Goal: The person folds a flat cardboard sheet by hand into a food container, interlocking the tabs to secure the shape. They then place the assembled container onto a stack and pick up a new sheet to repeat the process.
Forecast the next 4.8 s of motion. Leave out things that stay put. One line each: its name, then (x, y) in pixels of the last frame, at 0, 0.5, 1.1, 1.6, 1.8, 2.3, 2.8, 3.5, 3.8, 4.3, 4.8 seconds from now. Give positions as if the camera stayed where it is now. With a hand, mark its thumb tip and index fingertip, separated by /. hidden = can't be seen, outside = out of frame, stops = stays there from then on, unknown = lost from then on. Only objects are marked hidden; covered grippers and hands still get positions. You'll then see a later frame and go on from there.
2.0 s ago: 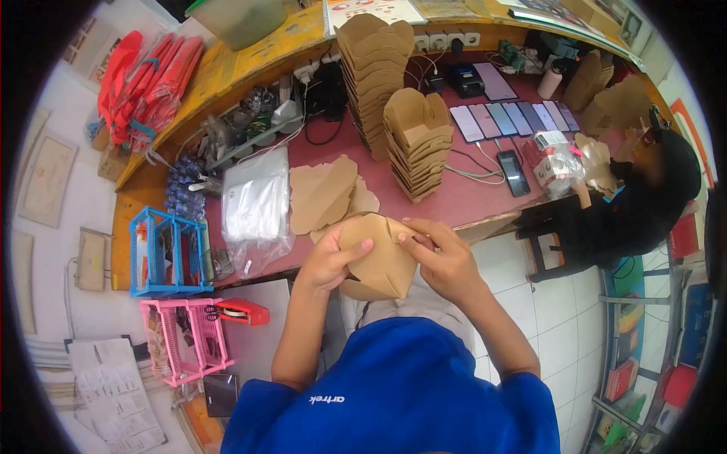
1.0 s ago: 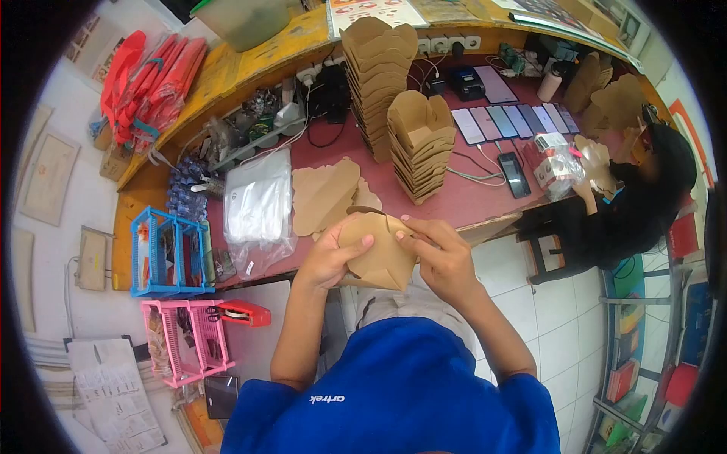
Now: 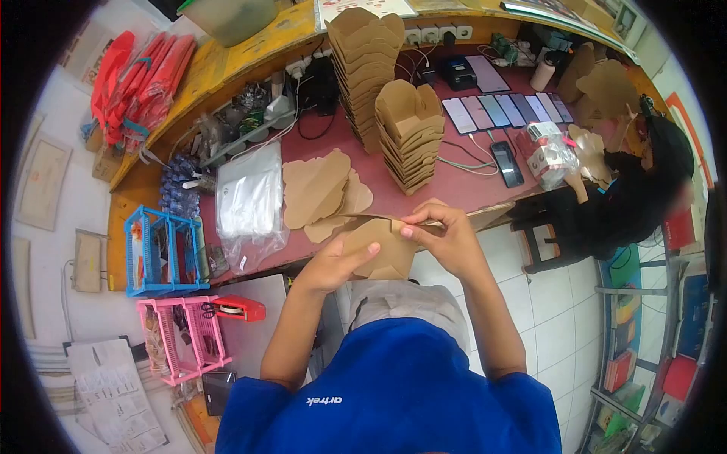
brown cardboard food container: (377, 246) (388, 240) (352, 224) (327, 191) (318, 182) (426, 65) (405, 79) (397, 84) (397, 91) (407, 91) (414, 84)
left hand: (376, 241)/(389, 228) (387, 232)/(395, 222) (374, 221)/(362, 202) (315, 234)/(300, 172) (315, 219)/(304, 166) (409, 111)/(371, 55) (405, 114)/(374, 84) (402, 125)/(368, 90) (401, 128)/(370, 102) (412, 131)/(368, 84) (418, 124)/(374, 75)
right hand: (402, 227)/(404, 222) (408, 222)/(414, 219) (358, 252)/(368, 188) (349, 221)/(346, 140) (340, 212)/(329, 131) (445, 90)/(444, 36) (433, 100)/(414, 56) (426, 102)/(403, 57) (429, 111)/(403, 67) (442, 109)/(404, 63) (442, 98)/(412, 59)

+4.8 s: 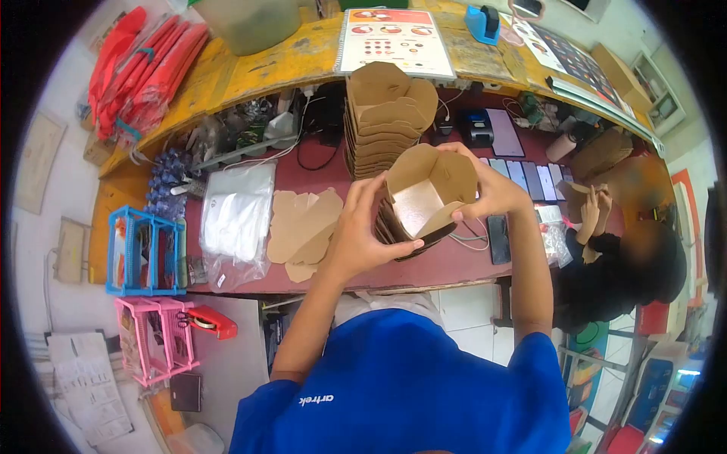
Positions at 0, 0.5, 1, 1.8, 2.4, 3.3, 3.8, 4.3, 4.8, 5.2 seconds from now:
brown cardboard food container: (428, 192) (418, 192) (404, 192) (381, 215) (379, 206) (376, 206) (398, 209) (399, 214) stops
left hand: (419, 241)/(386, 169) (411, 242)/(376, 173) (399, 236)/(369, 180) (374, 256)/(349, 222) (367, 248)/(341, 214) (354, 248)/(339, 214) (385, 257)/(369, 196) (388, 255)/(370, 197) (393, 255)/(377, 194) (392, 245)/(375, 193)
right hand: (453, 217)/(434, 152) (445, 214)/(425, 151) (431, 211)/(415, 152) (441, 231)/(414, 167) (440, 226)/(414, 169) (441, 218)/(421, 166) (447, 230)/(426, 164) (446, 241)/(423, 173) (443, 244)/(424, 177) (440, 242)/(420, 178)

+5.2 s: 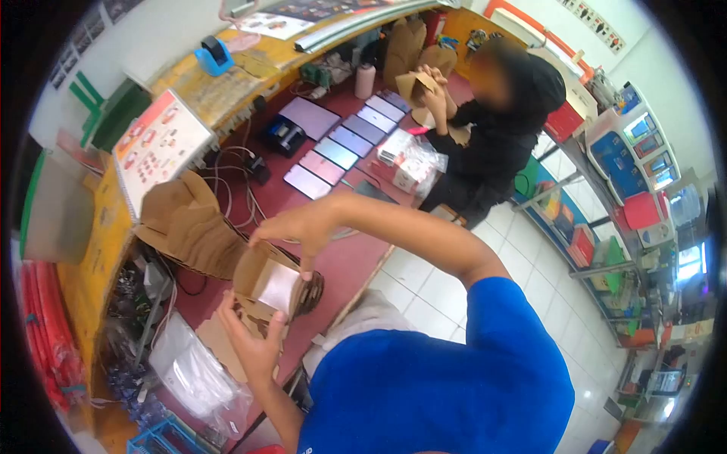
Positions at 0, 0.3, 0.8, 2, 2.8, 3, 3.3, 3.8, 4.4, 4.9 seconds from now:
brown die-cut cardboard sheet: (222, 340) (222, 340) (222, 340) (229, 333) (233, 342) (233, 341) (218, 348) (168, 393) (255, 357) (256, 356)
left hand: (282, 313)/(235, 289) (269, 308)/(225, 287) (254, 304)/(240, 292) (221, 361)/(210, 356) (266, 357)/(251, 345) (250, 353)/(246, 348) (212, 368)/(209, 364) (200, 420)/(188, 418) (231, 379)/(212, 380) (236, 378)/(235, 367)
right hand: (312, 276)/(252, 244) (299, 282)/(249, 226) (262, 250)/(255, 243) (351, 312)/(347, 316) (262, 343)/(264, 343) (266, 344)/(266, 342) (264, 337)/(263, 334) (250, 357)/(248, 350) (277, 351)/(269, 341) (279, 352)/(269, 347)

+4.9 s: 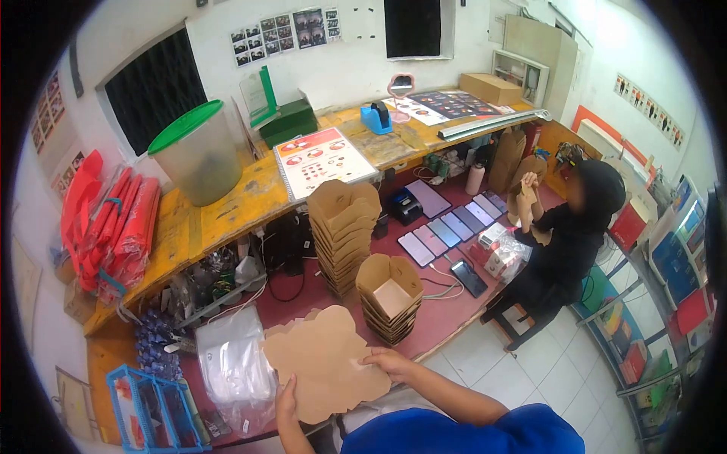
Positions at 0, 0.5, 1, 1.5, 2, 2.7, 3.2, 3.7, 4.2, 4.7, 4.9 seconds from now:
brown die-cut cardboard sheet: (325, 363) (329, 363) (324, 369) (309, 356) (275, 337) (298, 359) (290, 348) (308, 356) (322, 367) (322, 382) (320, 380)
left hand: (295, 373)/(296, 367) (298, 376)/(294, 364) (293, 380)/(288, 368) (298, 362)/(279, 351) (285, 361)/(278, 347) (291, 392)/(286, 381) (308, 378)/(305, 355) (277, 342)/(244, 316) (313, 347)/(312, 338) (303, 354)/(300, 349) (296, 353)/(296, 350)
right hand: (359, 359)/(349, 354) (363, 351)/(354, 341) (346, 332)/(340, 322) (335, 331)/(328, 321) (316, 377)/(294, 362) (304, 332)/(297, 323) (312, 333)/(307, 315) (336, 345)/(327, 336) (335, 345)/(327, 335) (314, 354)/(307, 346) (322, 359)/(309, 349)

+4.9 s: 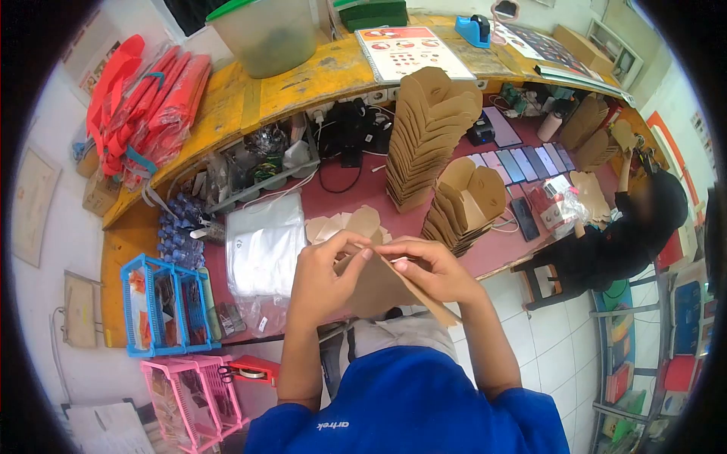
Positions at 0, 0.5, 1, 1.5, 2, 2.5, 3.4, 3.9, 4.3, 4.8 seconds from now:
brown die-cut cardboard sheet: (386, 284) (383, 300) (375, 300) (380, 281) (383, 281) (379, 261) (350, 251) (355, 270) (355, 267) (365, 283)
left hand: (366, 247)/(364, 243) (360, 257)/(357, 254) (360, 257)/(364, 255) (363, 238)/(362, 237) (366, 223)/(373, 219) (352, 211)/(361, 209) (338, 236)/(338, 214) (338, 240)/(339, 217) (341, 245)/(341, 222) (363, 269)/(365, 249)
right hand: (396, 259)/(382, 244) (379, 274)/(371, 257) (369, 263)/(376, 255) (379, 237)/(382, 236) (384, 228)/(383, 221) (382, 217)/(383, 211) (385, 209)/(384, 202) (396, 228)/(373, 221) (401, 240)/(379, 233) (401, 275)/(388, 266)

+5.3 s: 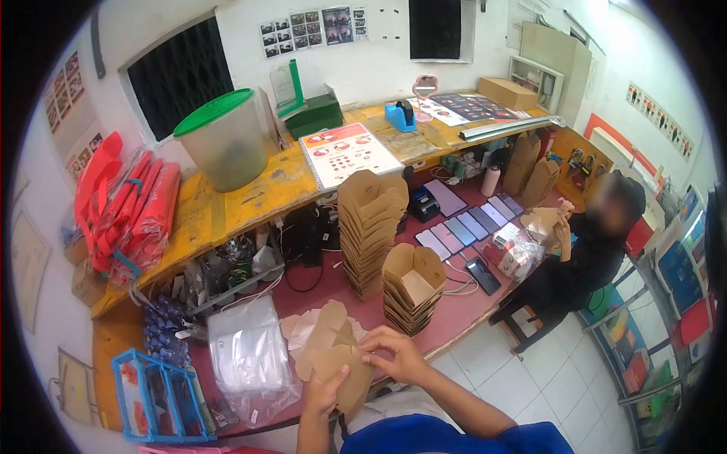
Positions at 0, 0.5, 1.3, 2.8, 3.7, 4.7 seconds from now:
brown die-cut cardboard sheet: (340, 371) (342, 368) (346, 359) (313, 324) (347, 334) (342, 334)
left hand: (346, 363)/(340, 347) (349, 358)/(343, 343) (348, 348)/(344, 337) (366, 362)/(344, 325) (331, 346)/(325, 332) (342, 338)/(342, 332)
right hand: (363, 357)/(359, 348) (362, 348)/(361, 340) (357, 338)/(357, 333) (351, 332)/(351, 321) (347, 344)/(345, 325) (356, 337)/(353, 333)

